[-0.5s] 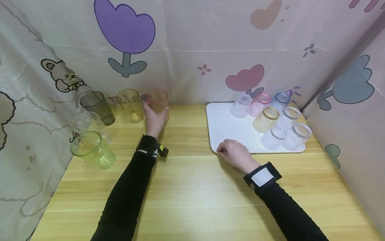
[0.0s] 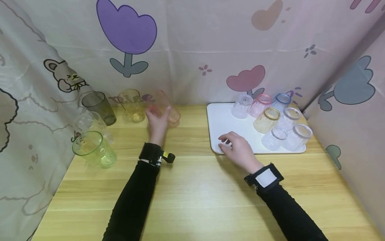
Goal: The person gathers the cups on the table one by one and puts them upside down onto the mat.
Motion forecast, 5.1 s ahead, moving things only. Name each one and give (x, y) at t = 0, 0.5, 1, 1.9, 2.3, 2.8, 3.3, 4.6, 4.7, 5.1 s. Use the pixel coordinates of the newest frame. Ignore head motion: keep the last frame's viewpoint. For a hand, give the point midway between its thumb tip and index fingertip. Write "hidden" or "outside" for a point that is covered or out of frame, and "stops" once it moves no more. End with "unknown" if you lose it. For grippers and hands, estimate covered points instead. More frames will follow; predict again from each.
tall pink transparent cup: (165, 109) (177, 115) (193, 122) (198, 128) (208, 121) (227, 114) (241, 116) (249, 117) stops
left hand: (162, 105) (174, 112) (185, 121) (192, 126) (203, 128) (224, 139) (226, 153) stops
right hand: (223, 143) (221, 129) (210, 128) (207, 132) (216, 124) (237, 110) (248, 104) (255, 106) (255, 106) (257, 102)

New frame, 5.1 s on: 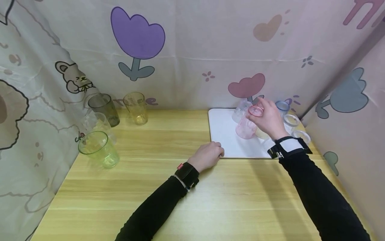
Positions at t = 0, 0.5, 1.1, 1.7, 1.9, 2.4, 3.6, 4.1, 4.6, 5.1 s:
tall yellow transparent cup: (136, 108) (136, 108) (136, 108) (136, 108) (136, 108) (136, 107) (137, 111) (148, 115) (170, 120) (190, 128)
left hand: (225, 158) (220, 150) (193, 129) (149, 114) (139, 112) (134, 107) (131, 109) (144, 111) (161, 121) (183, 128)
right hand: (257, 107) (247, 111) (221, 141) (218, 155) (218, 155) (218, 157) (218, 156) (219, 153) (216, 132) (210, 129)

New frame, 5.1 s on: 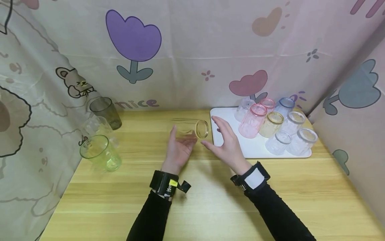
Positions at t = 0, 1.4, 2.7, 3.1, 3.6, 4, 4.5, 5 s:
tall yellow transparent cup: (190, 129) (224, 123) (262, 137) stops
left hand: (184, 129) (224, 139) (227, 158) (227, 158) (226, 157) (226, 156) (212, 139) (176, 130)
right hand: (210, 130) (233, 122) (267, 127) (266, 128) (265, 127) (268, 122) (246, 121) (218, 139)

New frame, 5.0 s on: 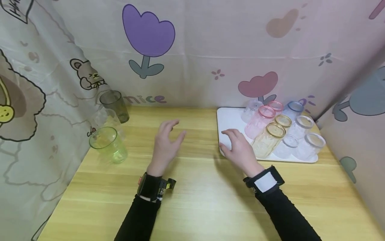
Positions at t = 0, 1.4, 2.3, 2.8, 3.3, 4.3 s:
tall green transparent cup: (108, 145) (109, 144) (111, 143) (137, 137) (173, 134) (211, 132)
left hand: (184, 127) (103, 142) (109, 143) (133, 135) (165, 130) (206, 133)
right hand: (225, 139) (225, 155) (226, 148) (226, 139) (213, 142) (221, 134)

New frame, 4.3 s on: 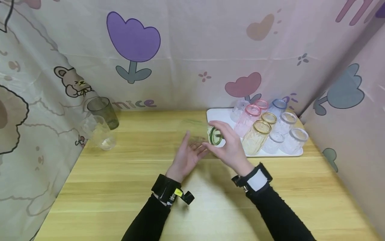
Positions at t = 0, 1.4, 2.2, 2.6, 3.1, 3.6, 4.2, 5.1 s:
tall green transparent cup: (201, 133) (220, 108) stops
left hand: (196, 133) (223, 157) (222, 157) (224, 156) (221, 155) (204, 145) (142, 124) (93, 129)
right hand: (210, 134) (222, 98) (223, 98) (224, 90) (223, 95) (216, 125) (214, 153) (217, 155)

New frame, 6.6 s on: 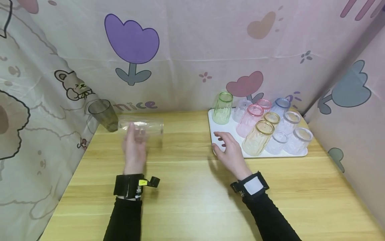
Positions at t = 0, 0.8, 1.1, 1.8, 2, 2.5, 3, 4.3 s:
tall clear colorless cup: (141, 129) (193, 136) (201, 139) (213, 127) (219, 117) (227, 122) stops
left hand: (133, 124) (183, 132) (191, 133) (209, 138) (216, 143) (221, 157) stops
right hand: (217, 139) (206, 140) (207, 141) (220, 127) (225, 116) (228, 111) (228, 113) (226, 106)

